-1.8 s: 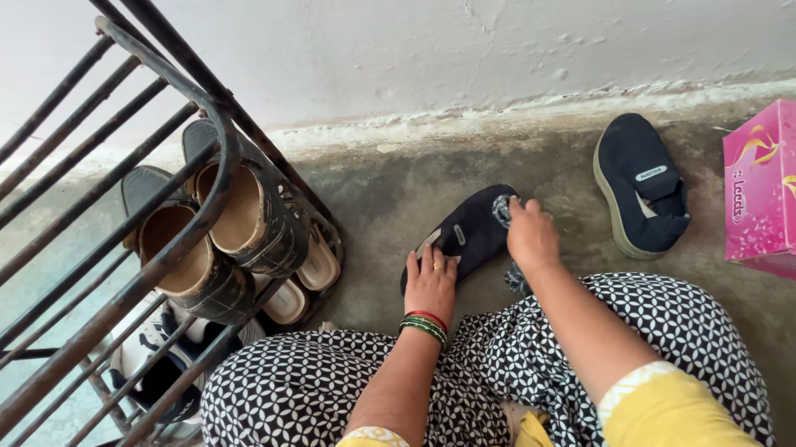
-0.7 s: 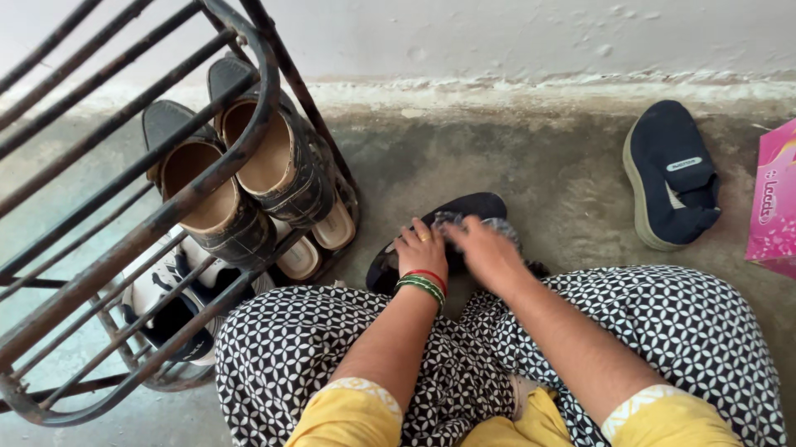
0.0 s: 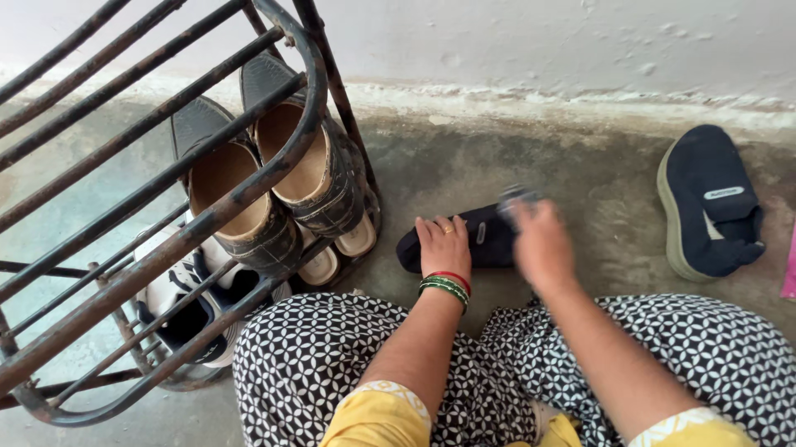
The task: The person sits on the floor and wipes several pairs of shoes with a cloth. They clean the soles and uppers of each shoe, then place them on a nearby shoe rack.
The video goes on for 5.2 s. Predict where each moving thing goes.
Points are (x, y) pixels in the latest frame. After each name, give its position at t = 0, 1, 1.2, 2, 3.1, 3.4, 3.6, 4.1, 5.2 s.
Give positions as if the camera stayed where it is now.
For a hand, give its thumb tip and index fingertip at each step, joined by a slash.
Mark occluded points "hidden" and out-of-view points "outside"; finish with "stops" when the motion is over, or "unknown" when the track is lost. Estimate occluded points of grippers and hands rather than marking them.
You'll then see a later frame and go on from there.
navy slip-on shoe: (475, 240) (489, 243) (488, 242) (490, 242) (456, 234) (445, 235) (455, 229) (456, 239) (471, 236)
blue-grey patterned cloth: (517, 204) (510, 228) (523, 214) (404, 216) (436, 212) (455, 233) (451, 224) (418, 201) (433, 193)
left hand: (457, 239)/(452, 216) (468, 254)/(472, 236) (466, 254)/(469, 230) (407, 215)/(384, 184) (429, 228)/(429, 205) (451, 256)/(460, 232) (443, 242)/(450, 217) (418, 223)/(414, 196) (442, 231)/(455, 214)
right hand: (516, 210)/(524, 212) (487, 233)/(499, 228) (518, 226)/(522, 224) (462, 292)/(469, 261) (498, 258)/(495, 253) (478, 270)/(485, 248) (463, 293)/(477, 238) (482, 268)/(486, 254) (472, 280)/(487, 232)

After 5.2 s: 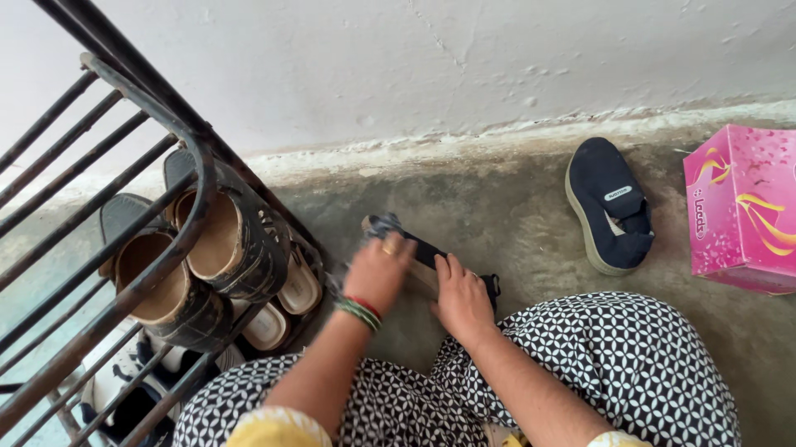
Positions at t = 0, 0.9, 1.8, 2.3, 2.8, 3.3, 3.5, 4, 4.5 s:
navy slip-on shoe: (428, 263) (426, 265) (420, 264) (422, 261) (446, 244) (404, 241) (405, 245) (419, 232) (421, 228)
blue-grey patterned cloth: (383, 230) (392, 227) (429, 252) (379, 238) (420, 230) (390, 207) (400, 224) (396, 194) (403, 197)
left hand: (397, 264)/(407, 245) (383, 234)/(388, 230) (444, 281)/(446, 270) (380, 258)/(387, 244) (405, 257)/(415, 226) (365, 245)/(378, 218) (382, 228)/(386, 216) (402, 224)/(405, 211) (413, 221)/(405, 208)
right hand: (436, 304)/(441, 256) (437, 309)/(443, 262) (437, 299)/(444, 269) (459, 296)/(480, 260) (430, 272)/(467, 188) (394, 272)/(414, 206) (383, 272)/(389, 250) (401, 236)/(411, 220) (397, 235)/(411, 211)

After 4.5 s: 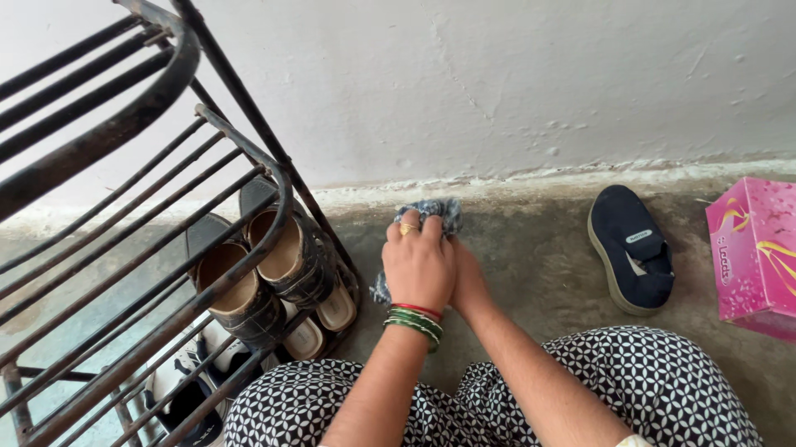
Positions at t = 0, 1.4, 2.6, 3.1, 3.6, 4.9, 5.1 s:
navy slip-on shoe: (443, 248) (436, 247) (462, 264) (470, 283) (470, 283) (446, 287) (445, 282)
blue-grey patterned cloth: (429, 217) (420, 274) (390, 242) (494, 249) (490, 261) (470, 265) (481, 278)
left hand: (437, 237)/(431, 227) (408, 280)/(404, 251) (389, 264)/(379, 236) (462, 289)/(465, 287) (488, 362)/(485, 356) (459, 351)/(440, 320) (444, 322)/(439, 302)
right hand: (422, 255)/(434, 235) (426, 250)/(459, 220) (451, 330)/(426, 297) (492, 279)/(490, 249) (484, 291)/(483, 270) (474, 281)/(476, 278) (475, 303)/(473, 289)

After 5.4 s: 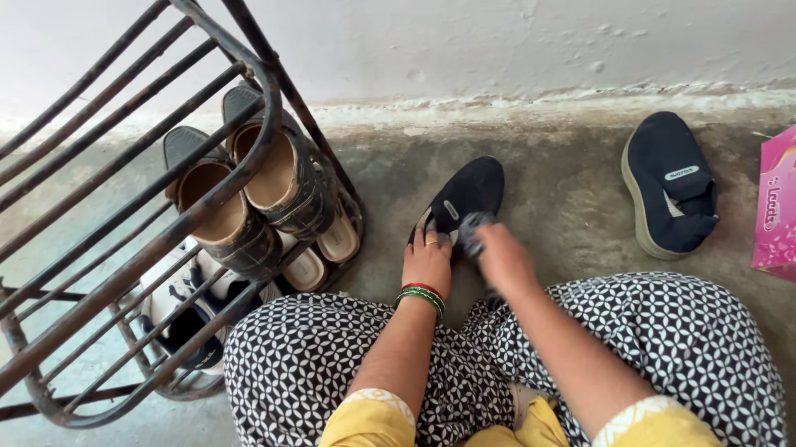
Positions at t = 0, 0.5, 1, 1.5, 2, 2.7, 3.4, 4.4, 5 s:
navy slip-on shoe: (458, 216) (453, 219) (486, 239) (478, 245) (485, 243) (487, 242) (472, 210) (454, 215) (465, 229)
blue-grey patterned cloth: (474, 232) (484, 227) (470, 239) (490, 223) (527, 205) (530, 214) (462, 229) (466, 222) (521, 202)
left hand: (442, 259)/(443, 238) (441, 265)/(440, 244) (438, 254)/(431, 253) (459, 301)/(421, 258) (451, 285)/(434, 254) (449, 295)/(446, 235) (467, 257)/(442, 240) (444, 254)/(427, 216) (416, 240)/(423, 223)
right hand: (489, 249)/(477, 235) (495, 252)/(481, 231) (465, 276)/(452, 272) (489, 260)/(476, 247) (529, 231)/(519, 227) (531, 247)/(524, 225) (490, 246)/(464, 226) (476, 256)/(452, 240) (547, 218)/(530, 182)

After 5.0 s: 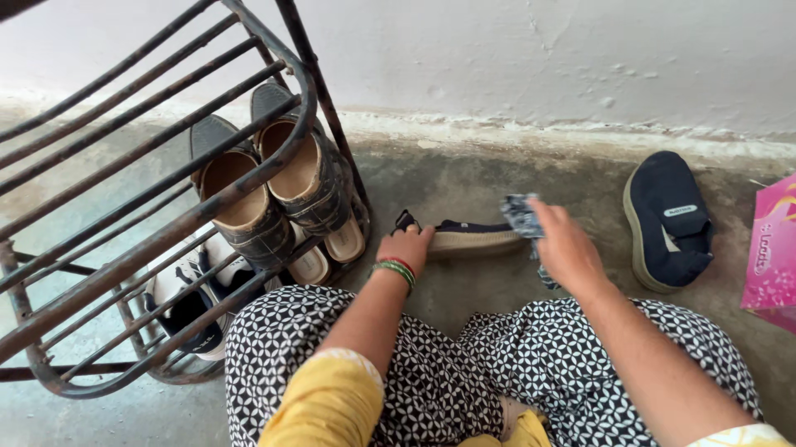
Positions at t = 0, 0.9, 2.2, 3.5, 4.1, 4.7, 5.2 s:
navy slip-on shoe: (466, 240) (469, 241) (472, 253) (474, 264) (470, 262) (480, 218) (475, 223)
blue-grey patterned cloth: (524, 219) (486, 240) (527, 225) (534, 234) (493, 236) (483, 201) (524, 190)
left hand: (417, 245)/(425, 230) (463, 276)/(465, 227) (463, 275)/(470, 260) (469, 266)/(451, 247) (468, 240)/(479, 254) (444, 219)/(472, 224) (444, 218)/(473, 225)
right hand: (547, 237)/(534, 200) (502, 273)/(486, 255) (535, 258)/(528, 231) (536, 265)/(533, 239) (488, 278)/(485, 249) (480, 248)/(475, 214) (513, 237)/(519, 205)

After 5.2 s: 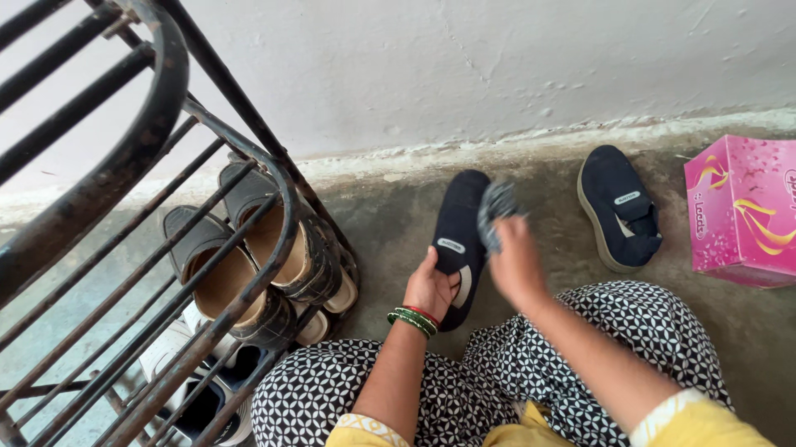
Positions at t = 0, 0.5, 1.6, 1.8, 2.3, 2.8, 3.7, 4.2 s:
navy slip-on shoe: (460, 246) (459, 250) (446, 266) (441, 261) (445, 259) (439, 258) (456, 265) (456, 257)
blue-grey patterned cloth: (499, 209) (484, 218) (492, 215) (445, 248) (424, 260) (441, 248) (510, 202) (496, 196)
left hand: (431, 248)/(458, 246) (435, 251)/(458, 252) (467, 286)/(464, 286) (462, 297)/(458, 293) (464, 296)/(466, 284) (461, 292)/(460, 291) (458, 279)/(465, 277) (434, 262)/(450, 262)
right hand: (498, 253)/(497, 224) (494, 247)/(489, 223) (502, 246)/(479, 223) (464, 275)/(444, 263) (440, 287)/(422, 278) (460, 278)/(439, 262) (514, 238)/(498, 212) (508, 238)/(490, 203)

